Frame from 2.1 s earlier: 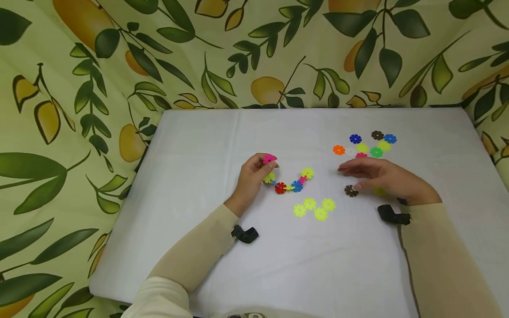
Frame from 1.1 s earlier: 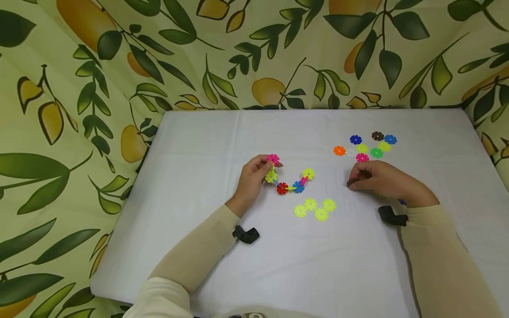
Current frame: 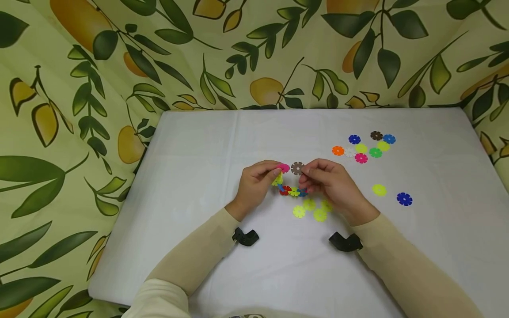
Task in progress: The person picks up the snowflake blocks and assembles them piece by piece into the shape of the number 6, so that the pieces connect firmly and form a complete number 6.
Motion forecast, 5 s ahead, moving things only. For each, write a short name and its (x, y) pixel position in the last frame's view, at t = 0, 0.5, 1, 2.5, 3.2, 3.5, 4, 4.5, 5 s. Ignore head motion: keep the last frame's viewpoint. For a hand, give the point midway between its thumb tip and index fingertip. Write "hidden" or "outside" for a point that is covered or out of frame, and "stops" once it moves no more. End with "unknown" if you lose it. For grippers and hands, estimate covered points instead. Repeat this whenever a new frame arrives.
brown snowflake block: (297, 168) (298, 170) (299, 173) (276, 166) (278, 162) (279, 163) (286, 170) (289, 172) (288, 174)
dark blue snowflake block: (404, 199) (404, 199) (404, 199) (404, 197) (365, 177) (330, 172) (302, 169) (300, 170) (298, 172)
right hand: (306, 172) (307, 173) (307, 177) (409, 198) (373, 180) (338, 176) (310, 174) (309, 175) (306, 178)

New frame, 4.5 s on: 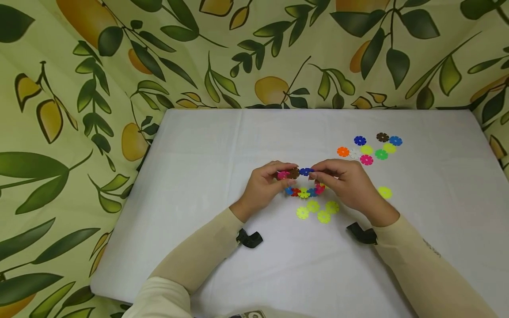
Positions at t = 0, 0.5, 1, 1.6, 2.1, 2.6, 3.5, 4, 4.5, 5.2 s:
brown snowflake block: (293, 173) (293, 175) (283, 165) hidden hidden hidden (278, 174) hidden hidden (274, 172)
dark blue snowflake block: (305, 171) (303, 173) (289, 158) (284, 158) (282, 158) (283, 158) (282, 166) (282, 164) (286, 168) (276, 163)
neon yellow snowflake block: (385, 192) (385, 192) (385, 192) (385, 192) (386, 190) (384, 182) (327, 169) (298, 162) (298, 166) (282, 157)
left hand: (298, 176) (299, 176) (287, 166) (284, 165) (284, 165) (282, 163) (284, 165) (283, 165) (287, 170) (275, 161)
right hand: (314, 176) (311, 179) (334, 159) (394, 173) (390, 190) (389, 183) (335, 171) (307, 164) (306, 169) (320, 161)

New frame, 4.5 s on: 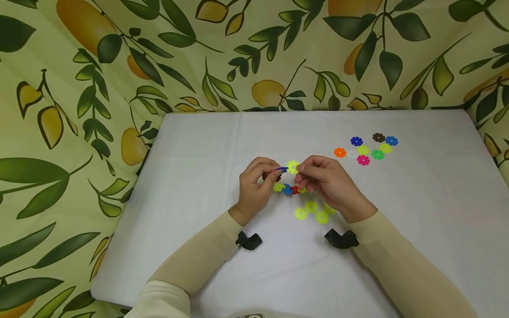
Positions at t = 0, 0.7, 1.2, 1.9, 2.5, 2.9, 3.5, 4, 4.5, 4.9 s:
multicolored snowflake block chain: (291, 186) (289, 185) (287, 183) (288, 185) (293, 192) (294, 192) (296, 193) (292, 191) (280, 186) (281, 187)
dark blue snowflake block: (282, 169) (273, 164) (264, 164) (266, 166) (273, 170) (275, 171) (278, 173) (278, 173) (261, 179) (260, 179)
neon yellow snowflake block: (293, 167) (278, 158) (272, 159) (274, 163) (283, 166) (286, 168) (288, 172) (283, 168) (262, 172) (262, 172)
neon yellow snowflake block: (311, 207) (311, 207) (311, 207) (315, 202) (306, 168) (297, 166) (296, 169) (291, 165) (267, 163) (267, 163)
left hand: (283, 171) (272, 163) (276, 161) (280, 163) (287, 168) (289, 171) (292, 175) (284, 164) (268, 156) (269, 158)
right hand: (302, 170) (316, 161) (327, 182) (319, 205) (314, 172) (307, 168) (303, 171) (300, 162) (326, 185) (332, 206)

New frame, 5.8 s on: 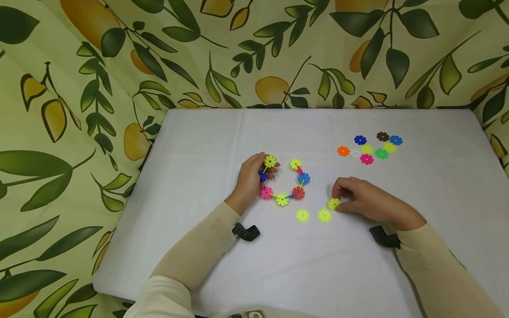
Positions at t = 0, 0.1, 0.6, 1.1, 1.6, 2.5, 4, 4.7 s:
dark blue snowflake block: (262, 177) (262, 177) (267, 177) (267, 179) (267, 180) (267, 180) (270, 185) (269, 184)
neon yellow snowflake block: (334, 204) (333, 200) (326, 173) (293, 163) (284, 163) (280, 164) hidden (279, 162)
neon yellow snowflake block: (324, 216) (324, 216) (324, 216) (324, 216) (324, 216) (324, 216) (317, 172) (292, 161)
left hand: (271, 157) (271, 157) (278, 158) (277, 160) (276, 162) (276, 162) (283, 163) (283, 162)
right hand: (338, 206) (338, 202) (332, 177) (298, 166) (290, 163) (288, 166) (323, 177) (300, 162)

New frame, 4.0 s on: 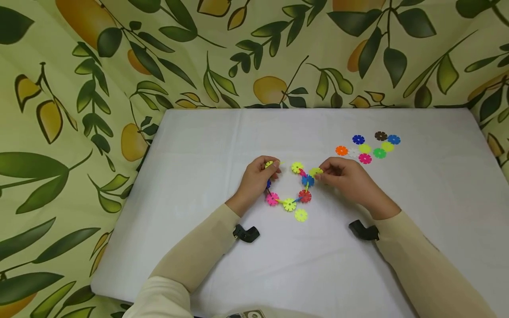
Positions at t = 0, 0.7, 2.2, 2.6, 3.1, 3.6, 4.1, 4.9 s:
dark blue snowflake block: (268, 185) (267, 184) (268, 185) (267, 184) (264, 184) (264, 186) (263, 189) (263, 195)
neon yellow snowflake block: (268, 164) (268, 164) (268, 164) (266, 162) (262, 163) (260, 165) (259, 166) (266, 178)
neon yellow snowflake block: (316, 172) (291, 161) (288, 161) (286, 159) (279, 157) (276, 157) (274, 158) (275, 166)
neon yellow snowflake block: (301, 215) (301, 215) (301, 215) (301, 215) (301, 215) (298, 218) (306, 218) (311, 184)
right hand: (322, 177) (299, 162) (296, 162) (294, 162) (307, 208) (302, 222) (305, 222) (316, 186)

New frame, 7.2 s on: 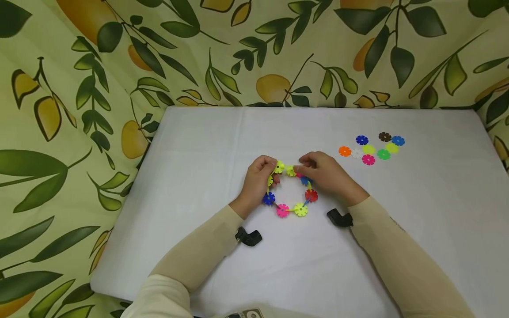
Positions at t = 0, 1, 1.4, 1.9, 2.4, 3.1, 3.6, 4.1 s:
multicolored snowflake block chain: (289, 189) (296, 192) (297, 190) (295, 190) (295, 192) (293, 187) (298, 183) (292, 193)
left hand: (280, 164) (290, 170) (292, 170) (286, 165) (287, 165) (282, 162) (288, 163) (288, 169)
right hand: (300, 165) (308, 169) (308, 167) (304, 166) (304, 164) (306, 164) (313, 164) (320, 180)

